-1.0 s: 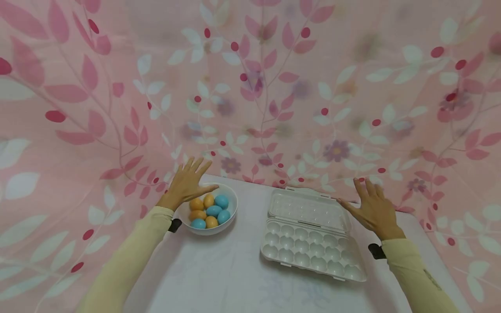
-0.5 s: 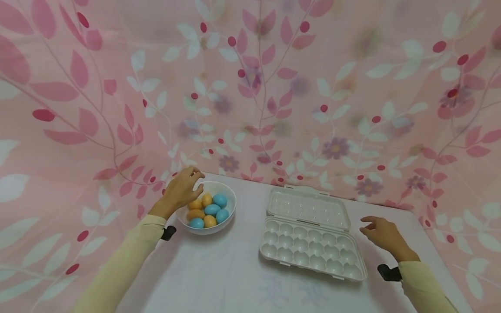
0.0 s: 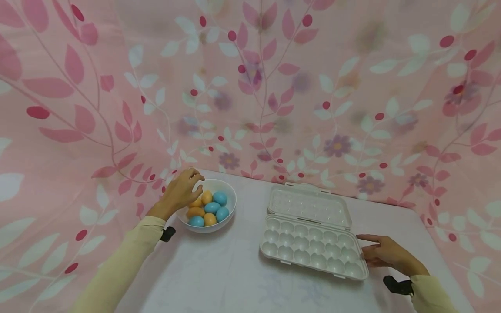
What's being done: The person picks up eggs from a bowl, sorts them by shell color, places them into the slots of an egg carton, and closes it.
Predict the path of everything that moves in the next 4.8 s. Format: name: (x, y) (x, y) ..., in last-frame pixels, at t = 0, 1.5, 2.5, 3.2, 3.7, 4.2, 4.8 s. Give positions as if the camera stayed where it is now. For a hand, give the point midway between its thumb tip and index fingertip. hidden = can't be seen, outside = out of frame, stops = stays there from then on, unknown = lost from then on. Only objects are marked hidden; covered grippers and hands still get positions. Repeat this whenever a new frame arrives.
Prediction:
blue egg: (220, 198) (223, 199) (226, 194) (251, 193) (269, 210) (275, 221) (276, 224)
left hand: (200, 184) (221, 200) (226, 196) (252, 194) (269, 210) (275, 221) (277, 225)

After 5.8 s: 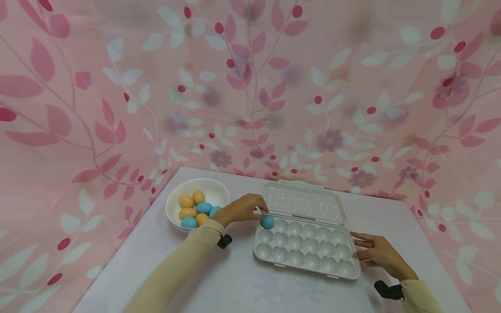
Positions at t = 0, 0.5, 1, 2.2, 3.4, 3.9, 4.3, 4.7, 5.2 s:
blue egg: (204, 208) (204, 208) (204, 208) (203, 209) (224, 191) (247, 191) (265, 201) (278, 212) (283, 219)
left hand: (264, 216) (235, 195) (218, 196) (207, 211) (225, 195) (251, 194) (268, 202) (281, 213) (286, 221)

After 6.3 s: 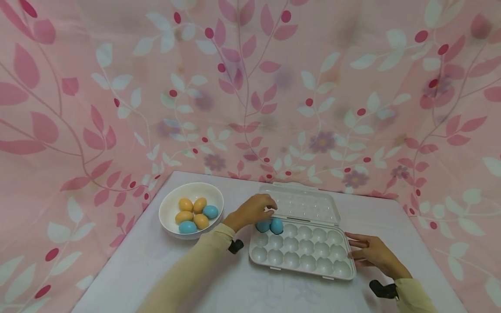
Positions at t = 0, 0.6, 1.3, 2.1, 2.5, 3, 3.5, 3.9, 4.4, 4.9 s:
blue egg: (211, 212) (211, 212) (213, 214) (212, 213) (214, 197) (233, 190) (254, 200) (267, 205) (280, 209) (289, 215)
left hand: (274, 212) (217, 193) (214, 216) (213, 217) (216, 200) (234, 192) (255, 202) (268, 207) (281, 213) (290, 220)

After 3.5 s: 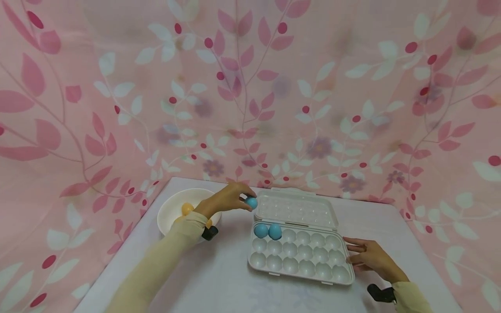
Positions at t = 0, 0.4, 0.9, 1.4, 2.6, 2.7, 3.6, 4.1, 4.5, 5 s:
blue egg: (251, 203) (264, 207) (277, 212) (286, 218) (291, 232) stops
left hand: (252, 205) (266, 210) (278, 216) (287, 223) (292, 235) (292, 235) (293, 238) (292, 232) (284, 227) (253, 218)

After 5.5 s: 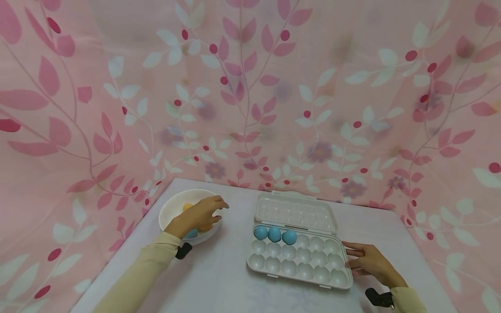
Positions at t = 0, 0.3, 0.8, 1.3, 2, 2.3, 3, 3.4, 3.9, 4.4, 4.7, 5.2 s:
blue egg: (190, 233) (190, 233) (190, 233) (187, 233) (189, 231) (189, 231) (193, 222) (200, 212) (214, 205) (233, 211) (244, 211) (266, 215)
left hand: (223, 215) (209, 218) (197, 231) (193, 234) (186, 234) (185, 234) (191, 228) (200, 216) (214, 208) (233, 211) (245, 212) (268, 217)

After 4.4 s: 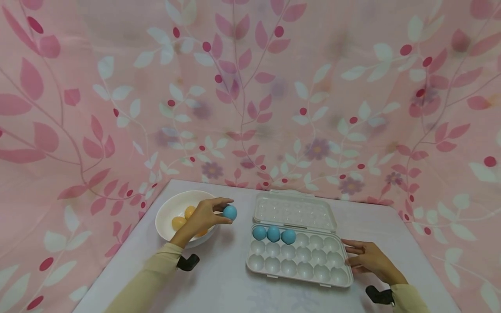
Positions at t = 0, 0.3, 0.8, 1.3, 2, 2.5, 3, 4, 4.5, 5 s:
blue egg: (230, 212) (242, 211) (264, 215) (280, 218) (298, 225) (305, 232) (307, 234) (303, 238) stops
left hand: (231, 212) (243, 212) (266, 217) (282, 220) (301, 228) (307, 236) (308, 238) (302, 232) (274, 211) (242, 206)

